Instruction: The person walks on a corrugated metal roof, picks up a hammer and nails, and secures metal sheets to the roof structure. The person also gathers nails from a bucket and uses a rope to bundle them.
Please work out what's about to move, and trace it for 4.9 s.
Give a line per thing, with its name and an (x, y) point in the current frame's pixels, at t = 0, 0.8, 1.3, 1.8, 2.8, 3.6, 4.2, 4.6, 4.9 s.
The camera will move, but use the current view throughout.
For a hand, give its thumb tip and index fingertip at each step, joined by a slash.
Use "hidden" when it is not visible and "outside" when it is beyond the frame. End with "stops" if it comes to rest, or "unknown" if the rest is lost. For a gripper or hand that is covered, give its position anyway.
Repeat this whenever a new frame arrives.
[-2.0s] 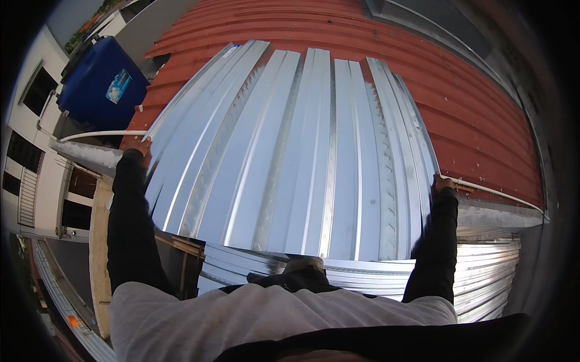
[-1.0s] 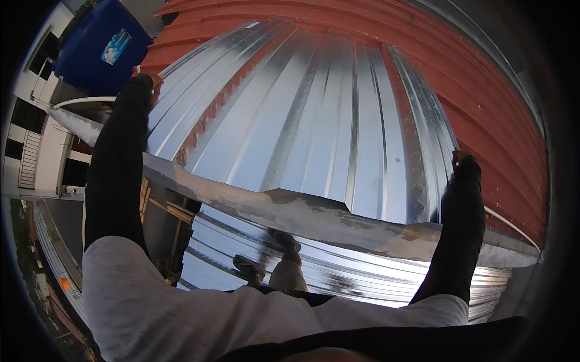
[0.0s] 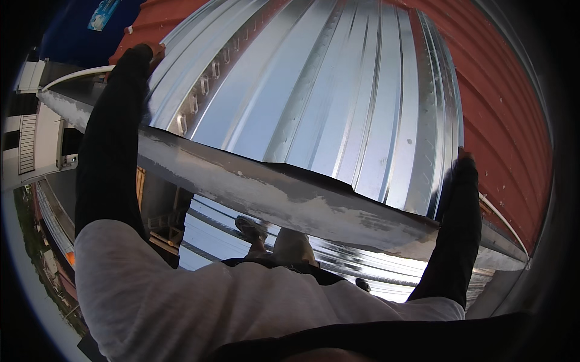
short corrugated metal sheet: (313, 95) (288, 80) (288, 80) hidden hidden hidden hidden hidden hidden
hammer with thick wooden handle: hidden hidden (235, 292) (235, 292) (235, 292) (235, 289) (245, 304) (287, 338) (311, 346)
steel nail: hidden hidden hidden hidden hidden hidden (233, 283) (228, 304) (218, 333)
left hand: (167, 46)/(157, 54) (94, 225)/(92, 221) (325, 317)/(329, 315) (313, 289)/(313, 287) (278, 322)/(282, 317) (241, 286)/(238, 288) (250, 304)/(251, 302) (288, 334)/(294, 331) (310, 341)/(314, 339)
right hand: (458, 145)/(460, 155) (427, 143)/(432, 130) (191, 210)/(175, 199) (181, 254)/(168, 252) (227, 316)/(222, 308) (218, 275)/(216, 275) (233, 285)/(233, 281) (229, 307)/(230, 302) (218, 335)/(220, 331)

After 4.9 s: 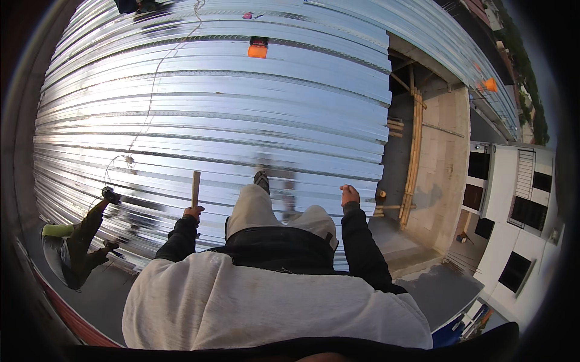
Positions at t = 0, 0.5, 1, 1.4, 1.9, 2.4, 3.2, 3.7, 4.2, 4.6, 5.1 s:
hammer with thick wooden handle: (195, 199) (199, 170) (189, 130) (194, 91) outside outside outside outside outside outside outside
steel nail: (343, 187) hidden hidden hidden hidden hidden outside outside hidden hidden hidden
left hand: (203, 207)/(200, 213) (209, 176)/(207, 185) (198, 139)/(197, 147) (198, 100)/(195, 105) outside outside outside outside outside outside outside
right hand: (344, 184)/(340, 188) (340, 186)/(343, 191) (331, 91)/(331, 94) (312, 38)/(312, 42) (317, 41)/(317, 45) outside outside outside outside outside outside

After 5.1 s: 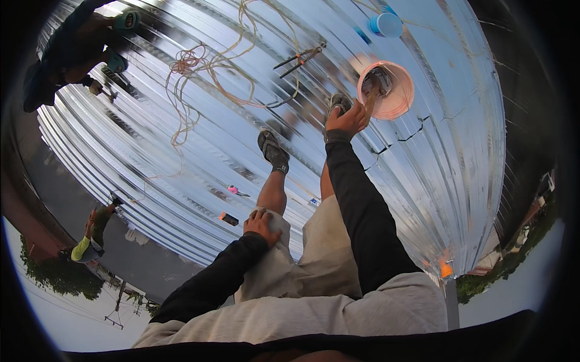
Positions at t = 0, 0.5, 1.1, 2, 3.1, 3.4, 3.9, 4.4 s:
long-handled steel pincers: (302, 59) (310, 54) (337, 79) (373, 186) (198, 221) (160, 250) (185, 241) (178, 221)
left hand: (278, 232)/(270, 215) (267, 222)/(259, 214) (276, 218)/(268, 212) (215, 215)/(216, 212) (153, 263)/(173, 243) (161, 234)/(163, 231) (190, 231)/(194, 231) (190, 223)/(190, 221)
right hand: (340, 106)/(355, 100) (297, 52)/(312, 61) (334, 85)/(332, 89) (374, 197)/(367, 186) (205, 239)/(196, 227) (170, 280)/(170, 262) (127, 201)/(134, 191) (176, 113)/(182, 110)

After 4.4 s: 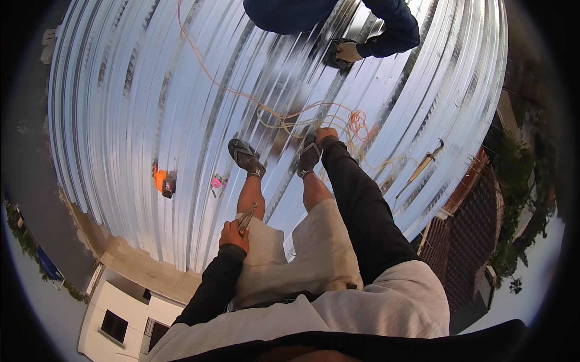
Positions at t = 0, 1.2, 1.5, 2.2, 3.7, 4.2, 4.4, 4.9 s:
long-handled steel pincers: (245, 222) (231, 202) (249, 190) (183, 167) (342, 274) (306, 270) (303, 269) (268, 283)
left hand: (246, 229)/(240, 223) (227, 212)/(226, 203) (240, 203)/(237, 194) (178, 178)/(177, 177) (208, 188)/(200, 179) (213, 175)/(209, 169) (243, 187)/(240, 178) (233, 155)/(232, 150)
right hand: (317, 130)/(319, 135) (302, 143)/(303, 147) (340, 187)/(340, 189) (295, 271)/(293, 271) (325, 277)/(326, 277) (297, 272)/(295, 272) (292, 272)/(291, 270) (261, 281)/(260, 280)

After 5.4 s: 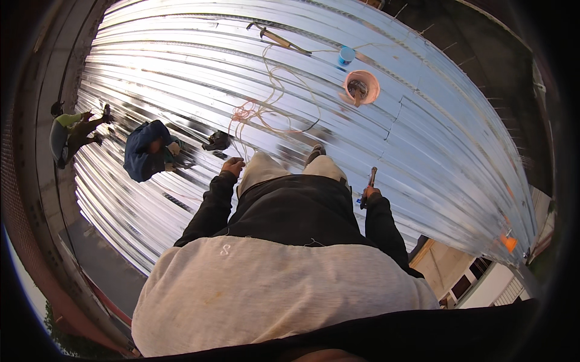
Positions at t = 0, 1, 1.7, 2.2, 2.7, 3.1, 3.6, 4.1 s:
long-handled steel pincers: (370, 186) (358, 107) (355, 111) hidden hidden hidden hidden hidden
left hand: (242, 163)/(243, 160) (266, 104)/(258, 100) (289, 82)/(274, 74) (273, 54)/(257, 56) (253, 43)/(246, 45) (233, 29)/(234, 37) (225, 30)/(226, 38) (228, 33)/(227, 39)
right hand: (366, 190)/(365, 191) (349, 101)/(352, 101) (339, 106)/(347, 111) (346, 79)/(349, 81) (296, 45)/(299, 48) (233, 29)/(236, 29) (222, 31)/(224, 27) (214, 30)/(218, 26)

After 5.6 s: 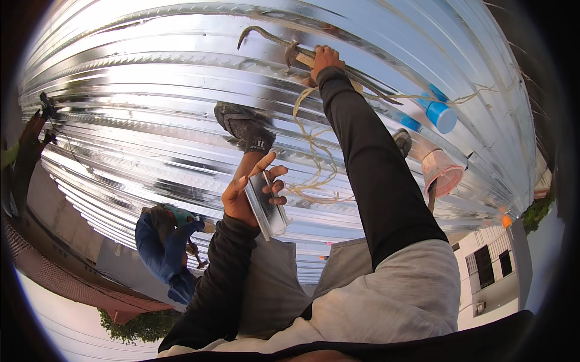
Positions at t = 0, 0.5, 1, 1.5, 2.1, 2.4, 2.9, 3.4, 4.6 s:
claw hammer and rebar crowbar: (319, 64) (385, 93) (442, 247) (415, 199) (419, 184) (427, 189) stops
small sheet metal offcut: (266, 205) (282, 216) (321, 233) (353, 220) (357, 234) (357, 258) (354, 329) hidden hidden
left hand: (243, 178)/(274, 156) (270, 196)/(287, 171) (321, 206)/(330, 190) (365, 193)/(359, 179) (371, 206)/(361, 192) (395, 236)/(383, 216) (388, 272)/(380, 235) (302, 255)/(293, 235) (442, 226)/(441, 218)
right hand: (318, 66)/(320, 50) (369, 92)/(369, 84) (438, 239)/(436, 242) (405, 186)/(404, 188) (398, 175)/(396, 174) (385, 209)/(380, 214) (395, 243)/(397, 236) (302, 285)/(296, 279) (391, 284)/(389, 281)

